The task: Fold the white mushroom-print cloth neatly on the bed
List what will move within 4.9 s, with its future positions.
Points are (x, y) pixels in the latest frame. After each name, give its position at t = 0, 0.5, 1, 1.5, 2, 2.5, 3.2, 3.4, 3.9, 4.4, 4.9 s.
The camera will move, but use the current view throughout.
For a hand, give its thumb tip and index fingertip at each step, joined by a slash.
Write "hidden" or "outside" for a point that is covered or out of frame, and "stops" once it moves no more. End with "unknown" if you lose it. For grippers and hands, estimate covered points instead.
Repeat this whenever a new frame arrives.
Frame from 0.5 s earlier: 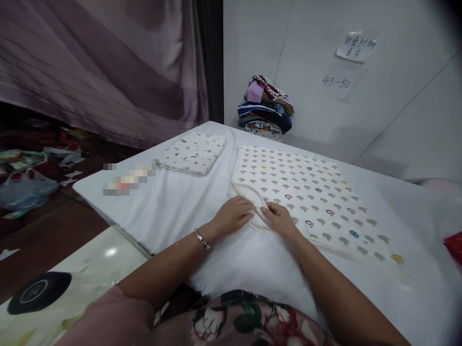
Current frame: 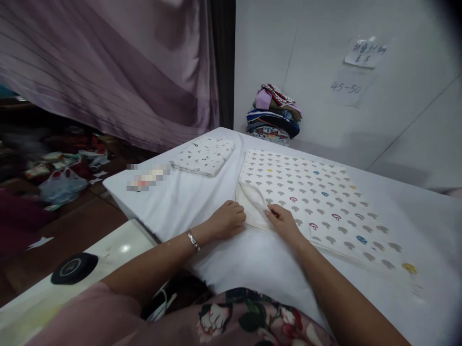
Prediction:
white mushroom-print cloth: (309, 198) (307, 197) (308, 198) (307, 199) (307, 198) (305, 197) (305, 197) (304, 197) (302, 196) (297, 196) (296, 194)
left hand: (244, 229)/(243, 224) (237, 218)/(233, 224) (241, 214)/(240, 218) (239, 214)/(238, 218) (238, 199)/(239, 207) (233, 205)/(234, 207) (236, 196)/(234, 204) (236, 198)/(234, 204) stops
right hand: (267, 212)/(262, 211) (252, 220)/(245, 215) (246, 217)/(241, 219) (242, 224)/(241, 220) (246, 217)/(245, 217) (243, 222)/(240, 212) (242, 226)/(236, 216) (242, 226)/(236, 216) (242, 226)/(237, 215) (237, 203)/(237, 208) (240, 199)/(240, 203)

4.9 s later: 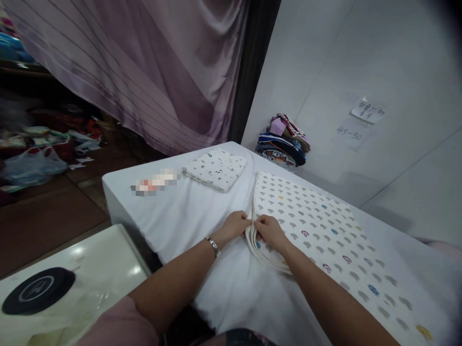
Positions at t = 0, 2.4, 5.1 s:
white mushroom-print cloth: (319, 230) (295, 217) (345, 248)
right hand: (255, 223)/(255, 228) (417, 308)/(424, 325) unknown

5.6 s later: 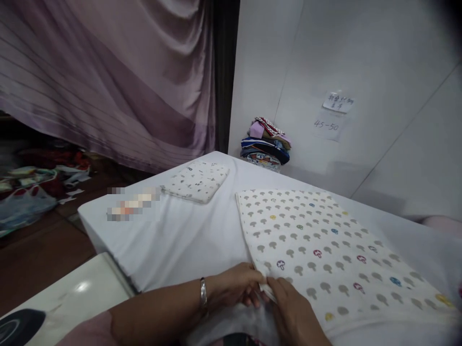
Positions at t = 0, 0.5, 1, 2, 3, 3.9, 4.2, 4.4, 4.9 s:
left hand: (267, 283)/(270, 286) (235, 232)/(232, 237) (258, 249)/(257, 256) (263, 247)/(254, 253) (250, 247)/(244, 239) (251, 247)/(245, 235) stops
right hand: (278, 305)/(263, 282) (279, 290)/(271, 280) (282, 290)/(275, 279) (278, 298)/(272, 281) (271, 308)/(265, 281) (266, 298)/(261, 283) (262, 256)/(258, 251) (260, 250)/(256, 248) (265, 249)/(261, 251)

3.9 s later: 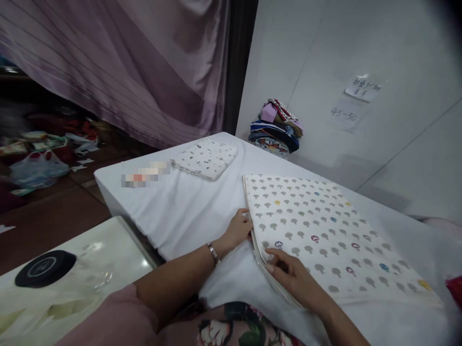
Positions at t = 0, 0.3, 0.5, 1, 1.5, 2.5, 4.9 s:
white mushroom-print cloth: (314, 228) (313, 228) (312, 227) (311, 226) (310, 226) (314, 228) (337, 218)
left hand: (255, 223)/(251, 212) (255, 223)/(249, 211) (255, 224)/(249, 210) (254, 225)/(250, 211) (254, 223)/(250, 210) (254, 223)/(248, 209) (281, 162)/(281, 158)
right hand: (268, 264)/(263, 253) (266, 231)/(262, 226) (264, 226)/(260, 225) (268, 226)/(264, 227) (257, 236)/(251, 232) (269, 287)/(254, 267) (393, 246)/(374, 222)

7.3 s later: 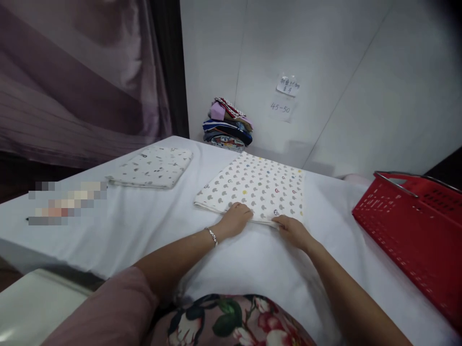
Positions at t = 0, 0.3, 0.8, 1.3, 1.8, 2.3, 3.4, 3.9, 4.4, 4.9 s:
left hand: (244, 219)/(251, 219) (245, 218)/(252, 215) (247, 221)/(251, 218) (252, 216)/(253, 221) (250, 216)/(253, 219) (251, 220)/(254, 222) (251, 216)/(251, 221) (252, 216)/(250, 220) (252, 220)/(254, 221) (253, 220)/(259, 219)
right hand: (282, 228)/(270, 223) (280, 232)/(270, 228) (266, 229)/(260, 225) (266, 225)/(260, 224) (267, 225)/(261, 225) (267, 224)/(262, 225) (264, 227)/(259, 225) (269, 225)/(262, 220) (270, 227)/(262, 223) (265, 225)/(262, 226)

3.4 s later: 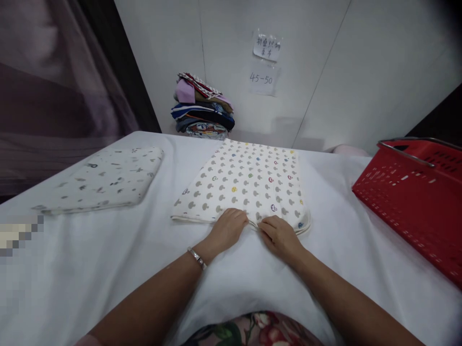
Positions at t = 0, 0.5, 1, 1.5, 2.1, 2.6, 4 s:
left hand: (246, 221)/(246, 226) (246, 220)/(245, 225) (248, 225)/(250, 225) (249, 224)/(255, 221) (247, 224)/(259, 222) (250, 223)/(257, 227) (258, 232)/(267, 232)
right hand: (262, 231)/(257, 228) (268, 227)/(259, 222) (269, 228)/(260, 224) (263, 228)/(260, 228) (311, 231)/(303, 226) (312, 229)/(305, 227) (306, 206)/(305, 207)

